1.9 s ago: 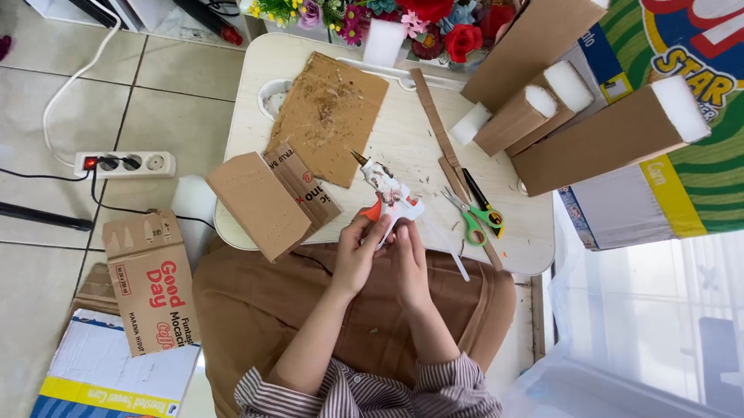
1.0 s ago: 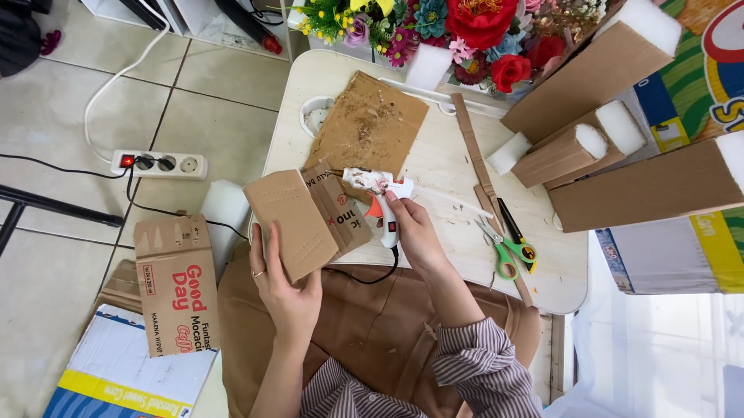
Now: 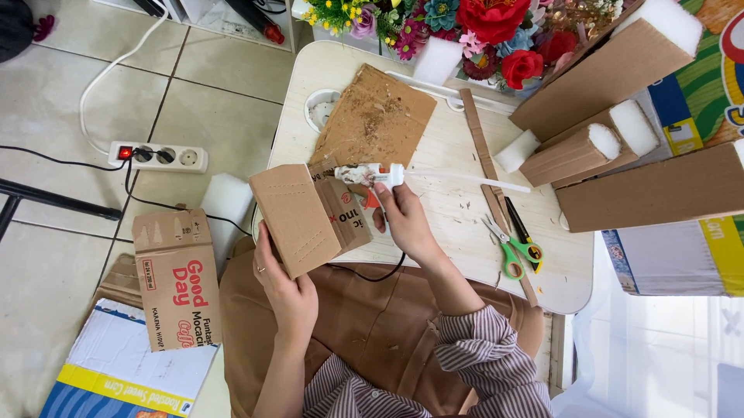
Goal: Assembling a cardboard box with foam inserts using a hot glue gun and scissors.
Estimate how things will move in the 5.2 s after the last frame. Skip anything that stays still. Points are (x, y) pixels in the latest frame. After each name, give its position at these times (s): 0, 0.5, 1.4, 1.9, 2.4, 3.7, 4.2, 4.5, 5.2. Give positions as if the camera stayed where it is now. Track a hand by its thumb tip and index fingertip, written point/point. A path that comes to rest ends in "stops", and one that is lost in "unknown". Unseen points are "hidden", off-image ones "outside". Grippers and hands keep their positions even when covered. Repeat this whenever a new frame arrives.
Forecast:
white hot glue gun: (375, 178) (396, 175) (383, 170) (366, 175) (373, 179) (377, 168) (364, 169) (372, 165) (384, 164)
right hand: (376, 182)/(374, 196) (398, 180)/(392, 193) (383, 180)/(381, 187) (366, 183)/(369, 197) (370, 190)/(375, 202) (373, 178)/(379, 185) (357, 183)/(370, 193) (365, 177)/(374, 186) (386, 173)/(384, 183)

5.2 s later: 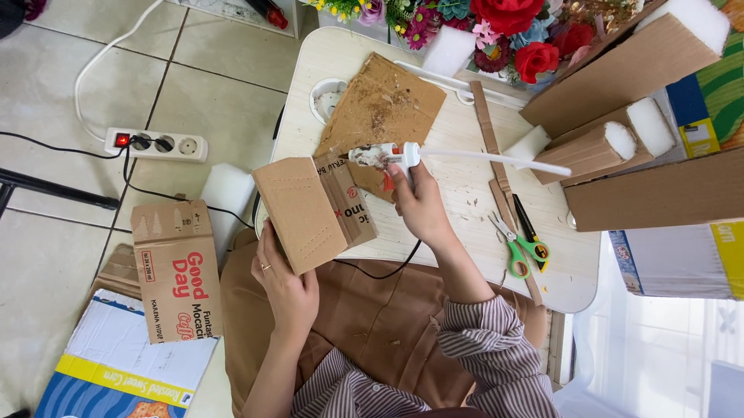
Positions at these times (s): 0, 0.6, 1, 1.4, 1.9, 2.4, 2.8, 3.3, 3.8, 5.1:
white hot glue gun: (392, 157) (394, 160) (397, 171) (420, 166) stops
cardboard-wrapped foam block: (302, 214) (302, 214) (302, 214) (301, 215) (300, 216) (305, 221) (353, 313) (379, 325) (390, 321) (398, 325)
left hand: (306, 256)/(271, 224) (306, 255)/(271, 225) (307, 253)/(270, 224) (307, 253)/(269, 224) (278, 216)/(222, 196) (295, 219)/(257, 185) (362, 390)/(322, 242) (400, 379)/(386, 288) (416, 365)/(395, 283) (424, 354)/(409, 290)
right hand: (393, 166)/(391, 177) (399, 163)/(396, 177) (396, 177)/(396, 189) (422, 172)/(414, 181) (425, 181)/(433, 182) (368, 220)/(362, 205) (435, 307)/(437, 305) (443, 355)/(442, 314) (432, 353)/(438, 300) (407, 392)/(442, 313)

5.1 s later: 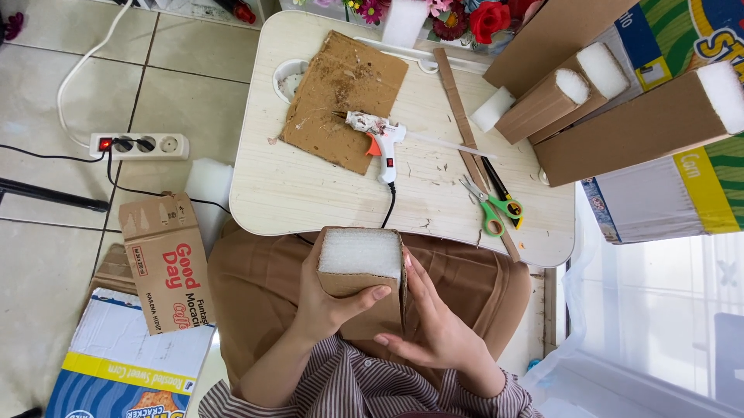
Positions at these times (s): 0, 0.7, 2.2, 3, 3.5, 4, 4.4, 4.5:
cardboard-wrapped foam block: (362, 275) (366, 274) (364, 261) (365, 253) (379, 258) (401, 270) (406, 273) (406, 278)
left hand: (384, 295)/(365, 238) (387, 287)/(367, 237) (381, 286)/(344, 213) (408, 301)/(334, 209) (414, 306)/(351, 208) (434, 327)/(391, 228) (439, 368)/(390, 231) (424, 354)/(384, 232)
right hand: (380, 340)/(404, 262) (373, 327)/(409, 252) (366, 314)/(399, 267) (375, 296)/(404, 261) (367, 296)/(419, 278) (371, 296)/(418, 291) (383, 300)/(431, 308) (387, 302)/(434, 315)

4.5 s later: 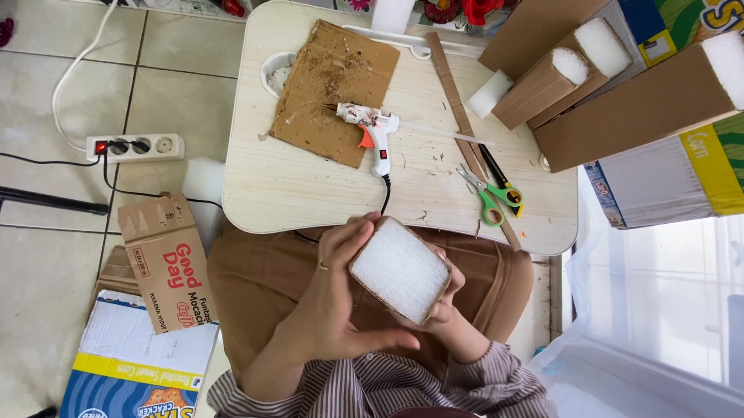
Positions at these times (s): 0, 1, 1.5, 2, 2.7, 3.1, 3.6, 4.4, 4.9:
cardboard-wrapped foam block: (398, 271) (361, 278) (360, 275) (361, 276) (373, 287) (376, 292) (375, 288) (368, 282) (378, 297)
left hand: (415, 348)/(368, 225) (388, 280)/(352, 240) (386, 269)/(351, 236) (388, 278)/(353, 239) (409, 315)/(359, 265) (412, 319)/(361, 270) (410, 315)/(361, 266) (399, 300)/(355, 255) (390, 290)/(371, 247)
right hand: (383, 295)/(428, 307) (382, 323)/(396, 274) (376, 315)/(390, 263) (379, 315)/(394, 274) (398, 318)/(417, 304) (403, 318)/(424, 308) (405, 318)/(425, 309) (416, 318)/(409, 288) (402, 296)/(400, 288)

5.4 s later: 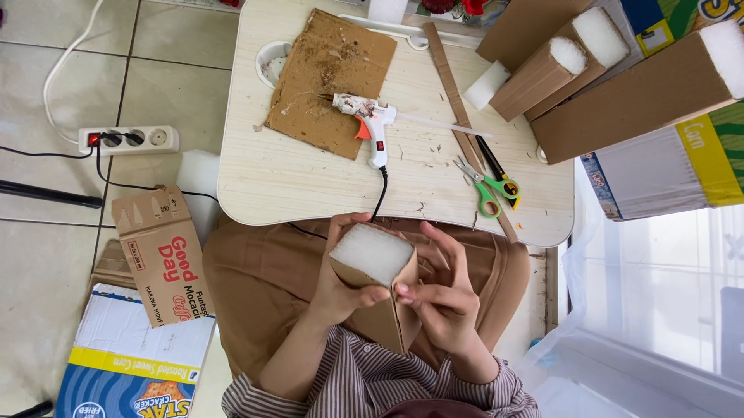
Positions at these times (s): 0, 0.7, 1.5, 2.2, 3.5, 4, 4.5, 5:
cardboard-wrapped foam block: (374, 276) (412, 272) (419, 268) (420, 263) (419, 254) (416, 252) (417, 247) (416, 241)
left hand: (389, 307)/(367, 216) (406, 319)/(414, 230) (401, 341)/(416, 234) (405, 321)/(410, 237) (426, 308)/(419, 227) (422, 305)/(416, 231) (425, 298)/(416, 218) (426, 288)/(413, 210)
right hand: (396, 296)/(395, 291) (396, 323)/(451, 221) (394, 316)/(438, 241) (395, 304)/(441, 242) (383, 305)/(443, 242) (386, 297)/(440, 240) (382, 290)/(436, 230) (389, 286)/(434, 218)

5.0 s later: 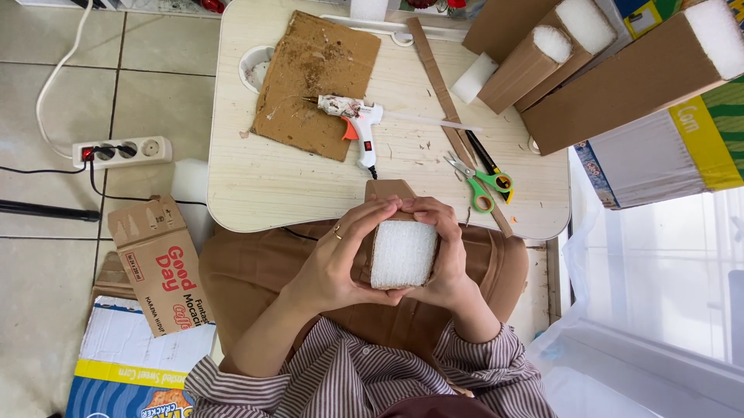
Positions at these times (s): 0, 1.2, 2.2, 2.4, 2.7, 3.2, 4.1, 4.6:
cardboard-wrapped foam block: (400, 242) (392, 212) (396, 193) (398, 192) (400, 193) (398, 193) (402, 202) (377, 206)
left hand: (412, 288)/(393, 210) (390, 258)/(375, 179) (384, 238)/(384, 163) (394, 246)/(388, 158) (404, 241)/(390, 155) (400, 239)/(390, 162) (417, 259)/(398, 162) (415, 245)/(352, 172)
right hand: (376, 288)/(418, 217) (367, 257)/(415, 167) (362, 214)/(416, 155) (360, 214)/(418, 154) (358, 216)/(420, 153) (353, 212)/(416, 157) (376, 245)/(416, 157) (359, 234)/(404, 183)

